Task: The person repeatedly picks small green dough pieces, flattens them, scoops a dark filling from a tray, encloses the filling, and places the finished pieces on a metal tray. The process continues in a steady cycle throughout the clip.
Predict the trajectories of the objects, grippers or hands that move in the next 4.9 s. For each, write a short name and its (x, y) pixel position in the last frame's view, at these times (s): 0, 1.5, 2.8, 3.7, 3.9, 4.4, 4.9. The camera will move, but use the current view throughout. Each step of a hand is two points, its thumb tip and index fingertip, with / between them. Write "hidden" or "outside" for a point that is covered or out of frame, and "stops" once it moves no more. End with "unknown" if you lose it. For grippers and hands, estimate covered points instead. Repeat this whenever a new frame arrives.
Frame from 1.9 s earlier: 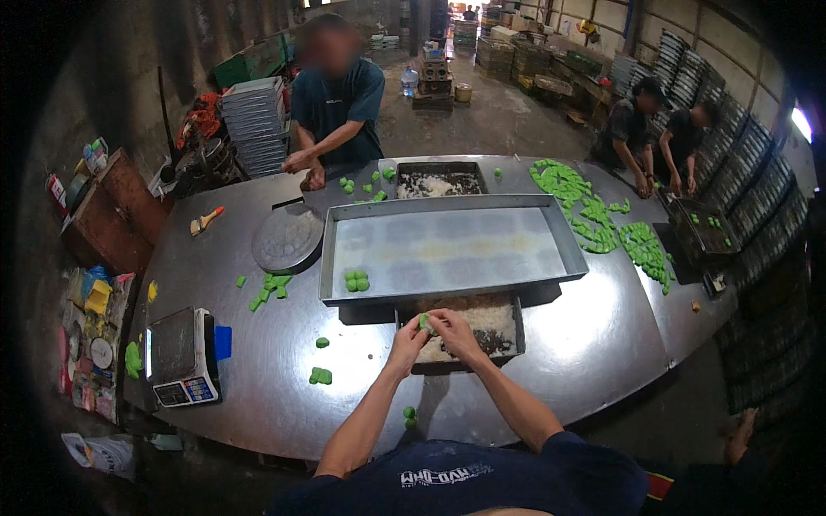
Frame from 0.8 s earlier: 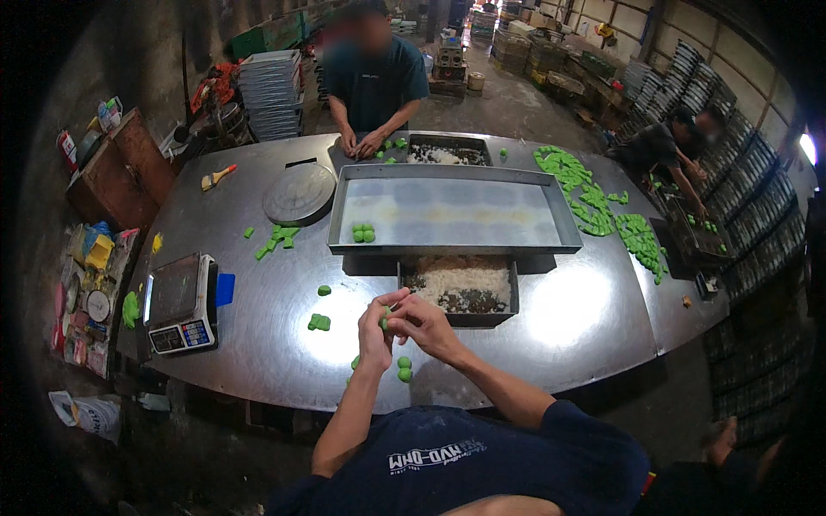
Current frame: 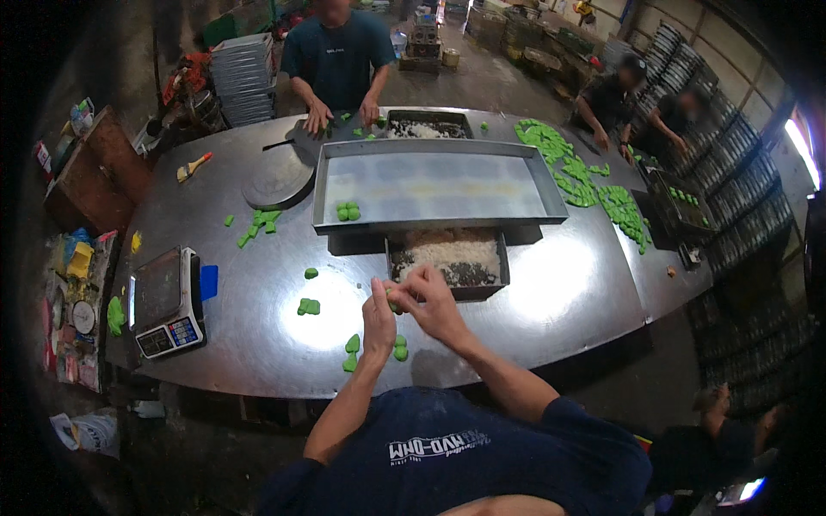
green dough ball: (394, 301) (369, 318) (415, 343) stops
green dough ball: (352, 344) (355, 360) (440, 269) (440, 249) (445, 258) (422, 256) (425, 262)
left hand: (375, 281)/(405, 291) (365, 379)/(356, 364) (368, 318)/(365, 306) (327, 300)/(334, 296) (368, 274)/(373, 270) (416, 253)/(420, 251) (422, 259)/(424, 254)
right hand: (394, 295)/(402, 286) (368, 318)/(363, 316) (437, 265)/(439, 254) (438, 260)/(440, 247) (437, 268)/(440, 254) (420, 261)/(419, 249) (426, 263)/(428, 257)

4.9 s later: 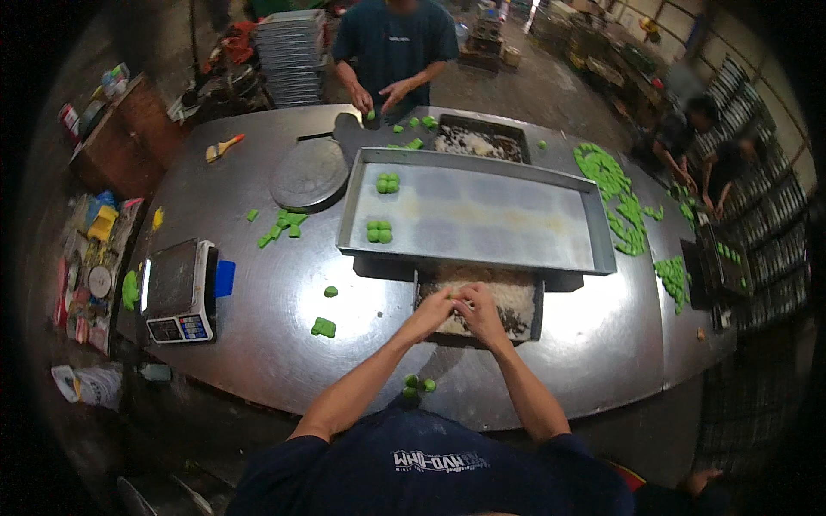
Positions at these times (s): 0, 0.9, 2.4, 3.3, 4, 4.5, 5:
green dough ball: (429, 384) (429, 384) (429, 384) (431, 376) (422, 387) (418, 376) (445, 234)
green dough ball: (454, 303) (439, 304) (397, 352) (415, 376) (411, 376) (407, 376) (441, 238)
pair of green dough balls: (410, 386) (410, 386) (410, 386) (426, 385) (421, 389) (413, 378) (443, 240)
left hand: (453, 299)/(456, 290) (438, 278)/(457, 279) (390, 334)/(414, 345) (411, 403)/(422, 386) (414, 397)/(419, 378) (319, 345)/(322, 342) (304, 315)/(308, 311)
right hand: (455, 304)/(459, 298) (443, 308)/(445, 293) (403, 363)/(401, 345) (436, 381)/(436, 362) (421, 393)/(426, 372) (403, 384)/(412, 370) (430, 242)/(451, 223)

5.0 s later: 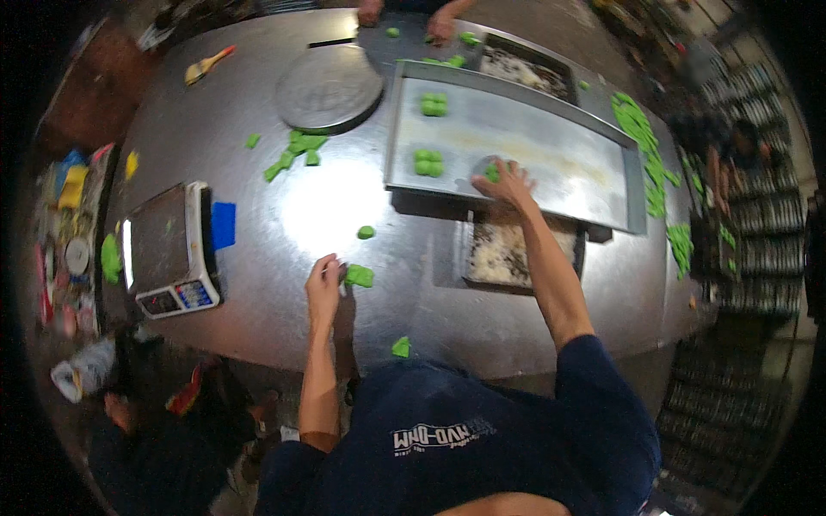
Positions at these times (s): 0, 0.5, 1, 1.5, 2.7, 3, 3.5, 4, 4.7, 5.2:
green dough piece: (272, 172) (276, 170) (372, 258) (450, 323) (507, 371) (491, 290) (471, 243) (514, 247) (509, 241) (509, 250)
left hand: (332, 261)/(333, 255) (285, 179)/(272, 163) (363, 261)/(364, 242) (434, 309)/(433, 293) (520, 370)/(517, 336) (494, 313)/(481, 277) (394, 285)/(390, 274) (418, 284)/(422, 275) (503, 237)/(504, 231) (505, 252)/(506, 238)
right hand: (476, 176)/(497, 156) (488, 275)/(489, 265) (427, 289)/(422, 284) (456, 311)/(466, 285) (498, 343)/(485, 333) (490, 274)/(483, 275) (467, 255)/(464, 247) (504, 244)/(507, 232) (501, 244)/(500, 232) (504, 248)/(507, 242)

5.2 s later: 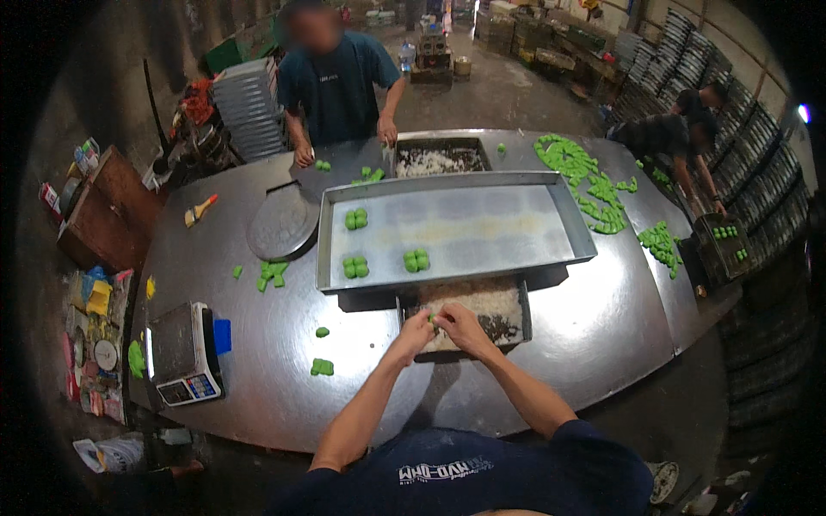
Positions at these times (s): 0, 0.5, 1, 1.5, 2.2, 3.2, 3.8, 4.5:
green dough piece: (432, 320) (424, 337) (414, 356) (384, 382) (362, 405) hidden (410, 412) (410, 412)
green dough piece: (327, 368) (327, 368) (327, 368) (327, 368) (327, 368) (327, 368) (328, 366) (354, 375)
left hand: (435, 323)/(438, 312) (417, 318)/(424, 307) (396, 327)/(427, 316) (379, 363)/(396, 359) (348, 380)/(382, 379) (355, 395)/(357, 383) (339, 358)/(336, 352) (342, 344)/(370, 330)
right hand: (437, 321)/(439, 314) (425, 324)/(421, 318) (420, 345)/(420, 333) (398, 369)/(390, 359) (376, 403)/(373, 385) (383, 400)/(385, 393) (347, 365)/(342, 356) (371, 373)/(370, 360)

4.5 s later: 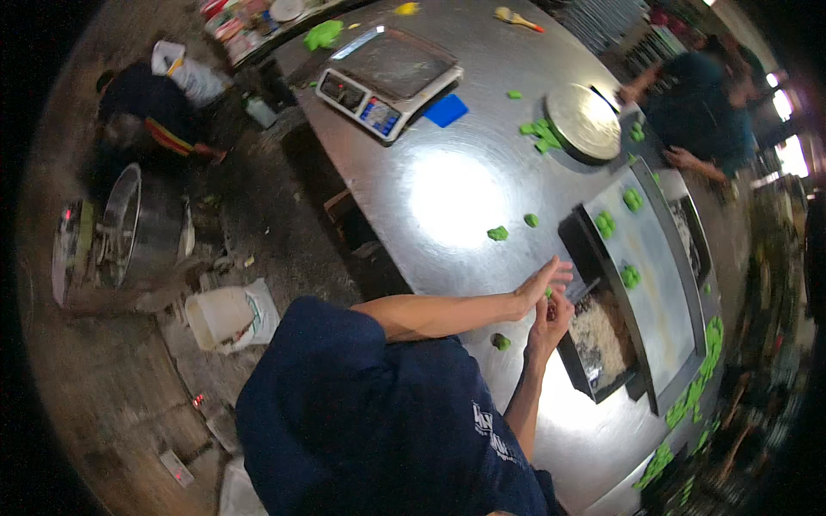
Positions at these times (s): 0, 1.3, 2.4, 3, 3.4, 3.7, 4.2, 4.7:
green dough piece: (550, 294) (591, 346) (608, 342) (608, 327) (605, 327) (603, 324) (613, 334) (617, 325)
left hand: (557, 259)/(571, 273) (509, 285)/(509, 281) (591, 317)/(599, 302) (600, 318)/(595, 319) (595, 327)/(587, 323) (603, 318)/(589, 323) (608, 330)/(608, 324) (620, 304)/(602, 322)
right hand: (540, 299)/(547, 290) (580, 337)/(575, 337) (622, 338)/(605, 324) (602, 331)/(601, 323) (600, 332)/(596, 323) (598, 329)/(598, 324) (609, 329)/(606, 329) (614, 325)/(616, 325)

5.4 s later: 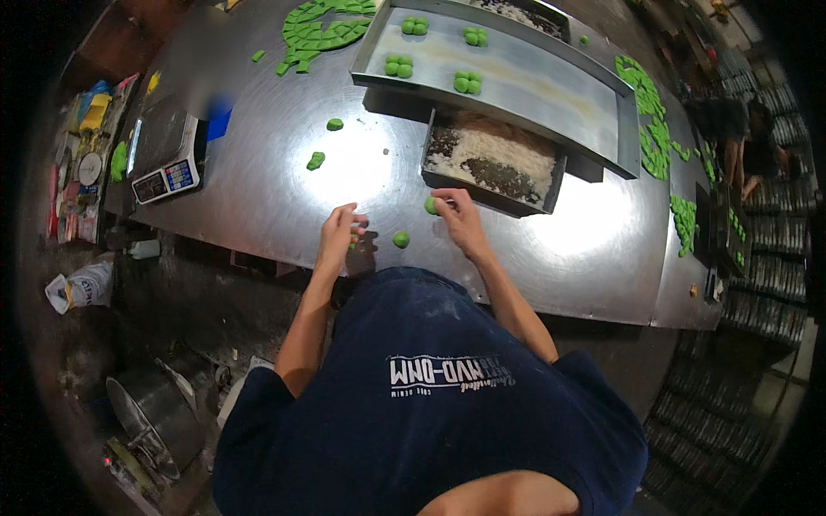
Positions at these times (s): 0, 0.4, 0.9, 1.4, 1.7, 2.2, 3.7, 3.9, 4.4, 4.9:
green dough piece: (352, 244) (358, 236) (381, 210) (414, 213) (438, 216) (460, 160) (466, 138) (470, 134) (464, 151) (465, 146)
green dough piece: (431, 205) (414, 223) hidden hidden hidden (416, 217) stops
left hand: (355, 202)/(359, 200) (351, 227)/(349, 220) (384, 214)/(377, 187) (450, 222)/(456, 197) (463, 226)/(465, 183) (328, 162)/(334, 156) (442, 146)/(443, 135) (462, 145)/(465, 140) (461, 142)/(466, 139) (462, 131)/(459, 122)
right hand: (440, 203)/(437, 197) (403, 239)/(410, 217) (396, 205)/(393, 203) (432, 213)/(428, 198) (449, 203)/(443, 196) (445, 166)/(448, 169) (489, 136)/(473, 136) (483, 145)/(478, 134) (473, 148)/(462, 154) (471, 141)/(469, 143)

